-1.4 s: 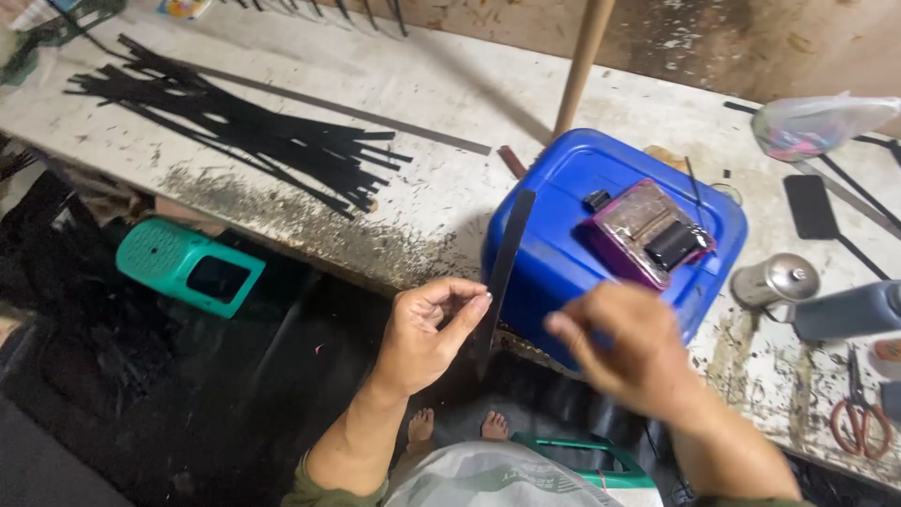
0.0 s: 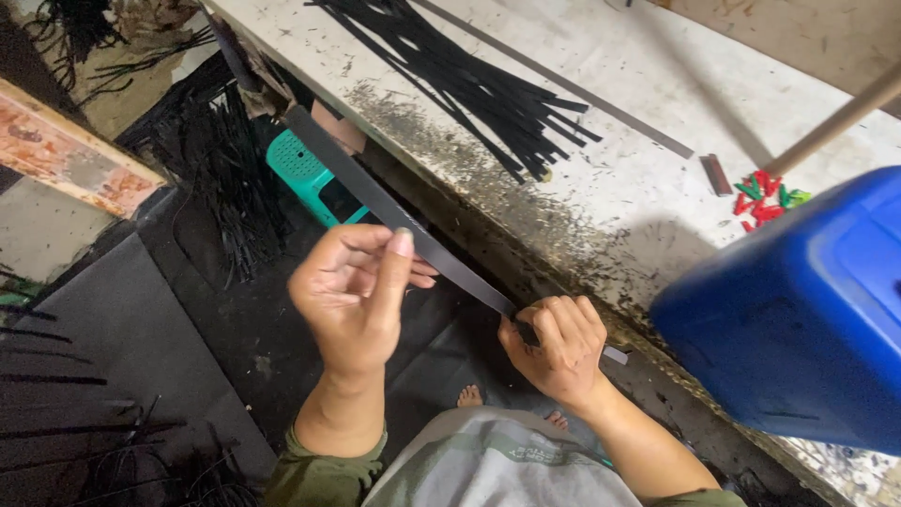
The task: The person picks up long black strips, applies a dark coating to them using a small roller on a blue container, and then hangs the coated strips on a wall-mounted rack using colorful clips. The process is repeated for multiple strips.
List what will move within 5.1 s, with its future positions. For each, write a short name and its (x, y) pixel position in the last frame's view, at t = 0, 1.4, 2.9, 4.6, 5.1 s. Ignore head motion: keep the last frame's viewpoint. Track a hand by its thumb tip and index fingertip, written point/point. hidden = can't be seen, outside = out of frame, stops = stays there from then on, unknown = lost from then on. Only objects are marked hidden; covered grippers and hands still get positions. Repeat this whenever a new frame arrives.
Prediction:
long black strip: (486, 292) (341, 181) (238, 45) outside outside
left hand: (402, 239)/(398, 238) (159, 245)/(169, 253) (108, 55)/(101, 55) outside outside
right hand: (501, 317)/(520, 326) (386, 174)/(388, 134) (291, 76)/(295, 74) outside outside

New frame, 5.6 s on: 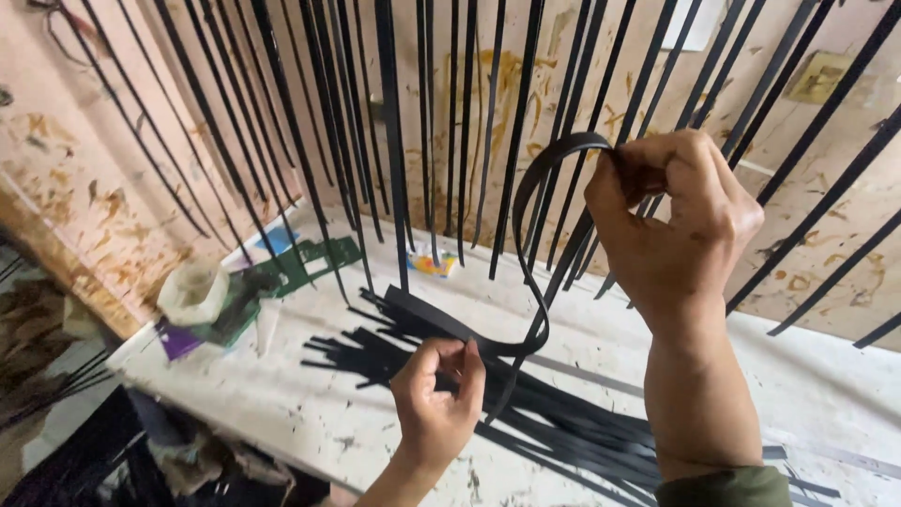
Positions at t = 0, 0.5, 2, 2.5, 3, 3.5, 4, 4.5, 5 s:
long black strip: (532, 176) (529, 41) outside outside outside outside outside outside outside
left hand: (473, 347)/(463, 355) (421, 187)/(407, 195) outside outside outside outside outside outside outside
right hand: (616, 153)/(627, 160) (604, 9)/(598, 20) (586, 64)/(594, 69) (531, 156)/(538, 162) outside outside outside outside outside

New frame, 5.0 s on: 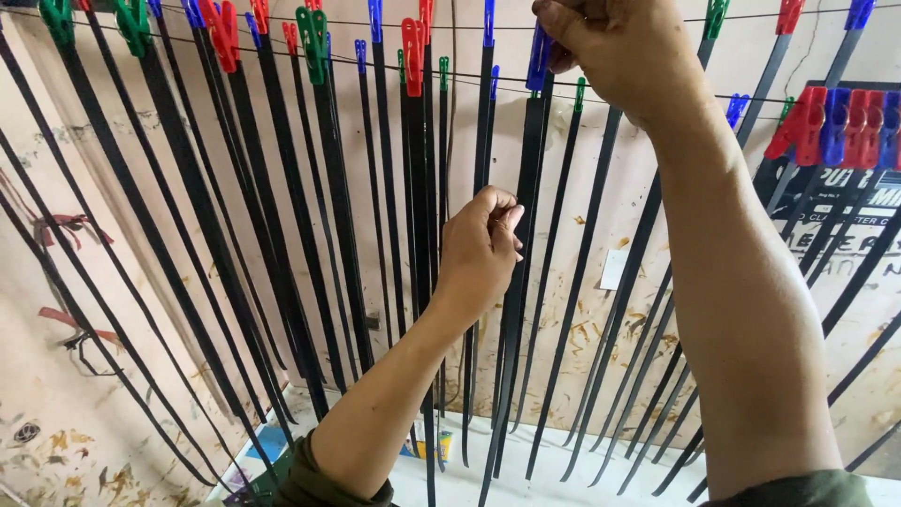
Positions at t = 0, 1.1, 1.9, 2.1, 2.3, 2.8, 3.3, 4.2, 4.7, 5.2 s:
long black strip: (512, 303) (497, 303) (495, 304) (496, 305) (492, 305) (487, 316) (442, 504) stops
blue plastic clip: (539, 56) (518, 75) (518, 79) (517, 80) (514, 81) (513, 84) (514, 89) hidden hidden hidden
left hand: (510, 218)/(520, 216) (496, 214)/(506, 214) (499, 209)/(505, 213) (494, 216)/(500, 199) (494, 219)/(495, 195) (493, 229)/(489, 196) (487, 292)/(486, 252) outside outside outside
right hand: (542, 11)/(551, 18) (522, 38)/(520, 43) (521, 45)/(516, 52) (517, 44)/(514, 49) (514, 44)/(512, 51) (513, 51)/(516, 35) (544, 92)/(558, 60) outside outside outside

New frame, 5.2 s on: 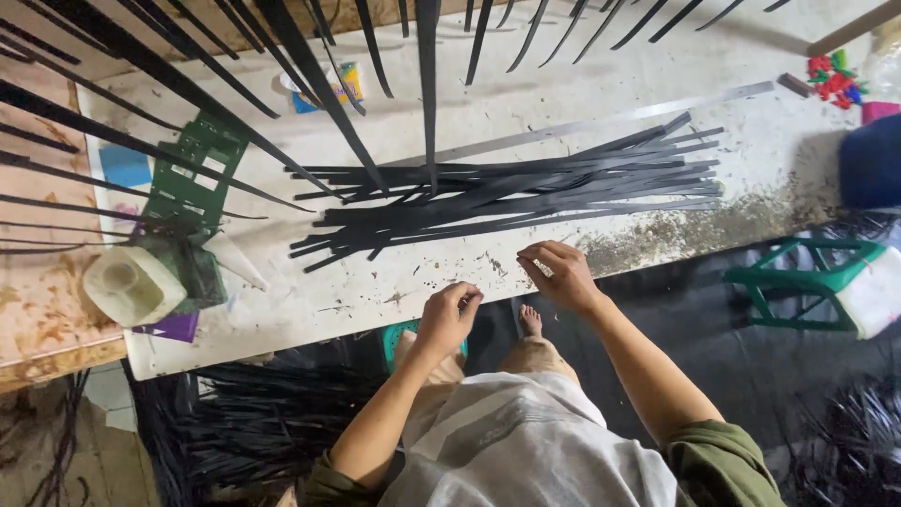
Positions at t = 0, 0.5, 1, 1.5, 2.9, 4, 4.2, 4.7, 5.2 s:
long black strip: hidden (557, 215) (554, 216) (619, 264) outside outside outside outside outside
left hand: (480, 298)/(480, 297) (528, 268)/(525, 266) (559, 273)/(557, 268) (601, 268)/(600, 257) outside outside outside outside outside
right hand: (521, 258)/(519, 258) (543, 233)/(541, 230) (539, 221)/(540, 214) (611, 264)/(608, 260) outside outside outside outside outside

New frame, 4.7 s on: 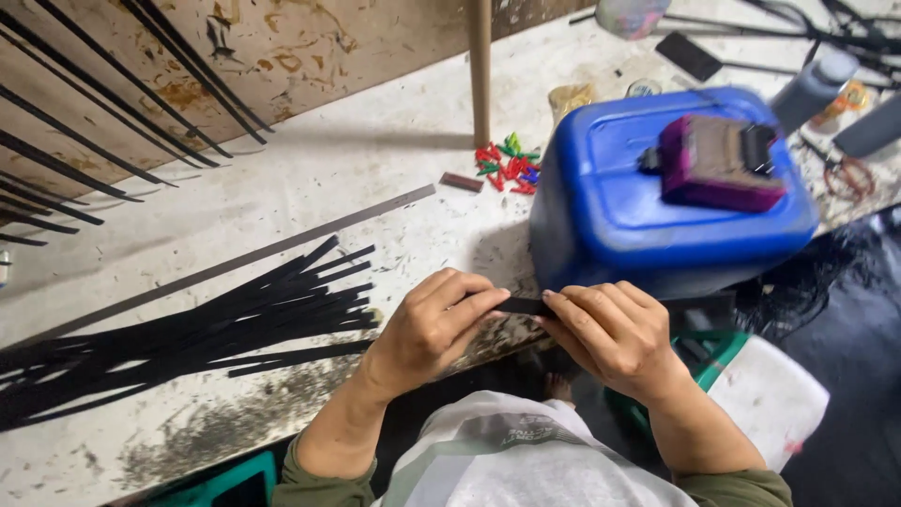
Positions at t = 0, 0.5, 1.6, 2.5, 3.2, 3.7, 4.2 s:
long black strip: (496, 304) (647, 246) (584, 204) (559, 200) (629, 180) (723, 148) (696, 133)
left hand: (501, 311)/(509, 297) (641, 247)/(653, 244) (583, 203)/(581, 207) (545, 203)/(554, 206) (681, 175)/(686, 163) (714, 154)/(722, 138) (716, 139)/(722, 110)
right hand: (546, 307)/(550, 298) (754, 242)/(749, 240) (770, 195)/(770, 180) (783, 173)/(758, 164) (775, 192)/(771, 177) (828, 156)/(819, 150) (806, 131)/(799, 120)

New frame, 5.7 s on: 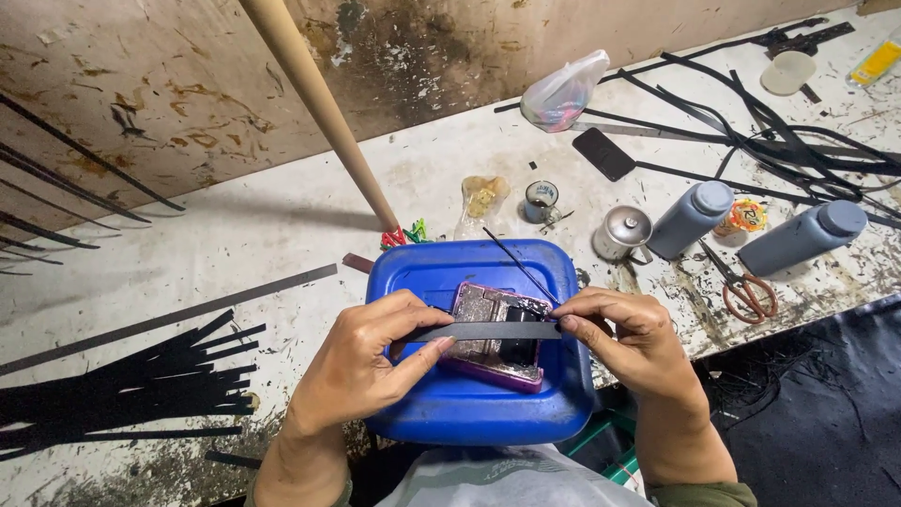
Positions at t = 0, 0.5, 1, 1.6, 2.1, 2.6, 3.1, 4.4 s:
long black strip: (415, 335) (441, 335) (459, 360) (539, 337) (465, 323) (469, 312) (471, 311) (453, 339)
clear plastic bag with yellowish contents: (481, 203) (481, 203) (481, 203) (481, 203) (481, 203) (481, 203) (486, 209) (648, 294)
left hand: (449, 342)/(453, 320) (470, 342)/(473, 316) (494, 363)/(495, 342) (570, 331)/(566, 310) (583, 288)/(575, 277) (584, 282)/(576, 269) (586, 284)/(579, 273) (579, 353)/(580, 336)
right hand: (560, 324)/(563, 331) (575, 321)/(571, 309) (596, 336)/(601, 332) (639, 289)/(631, 283) (594, 234)/(587, 226) (490, 229)/(484, 219) (498, 228)/(499, 231) (659, 271)/(660, 280)

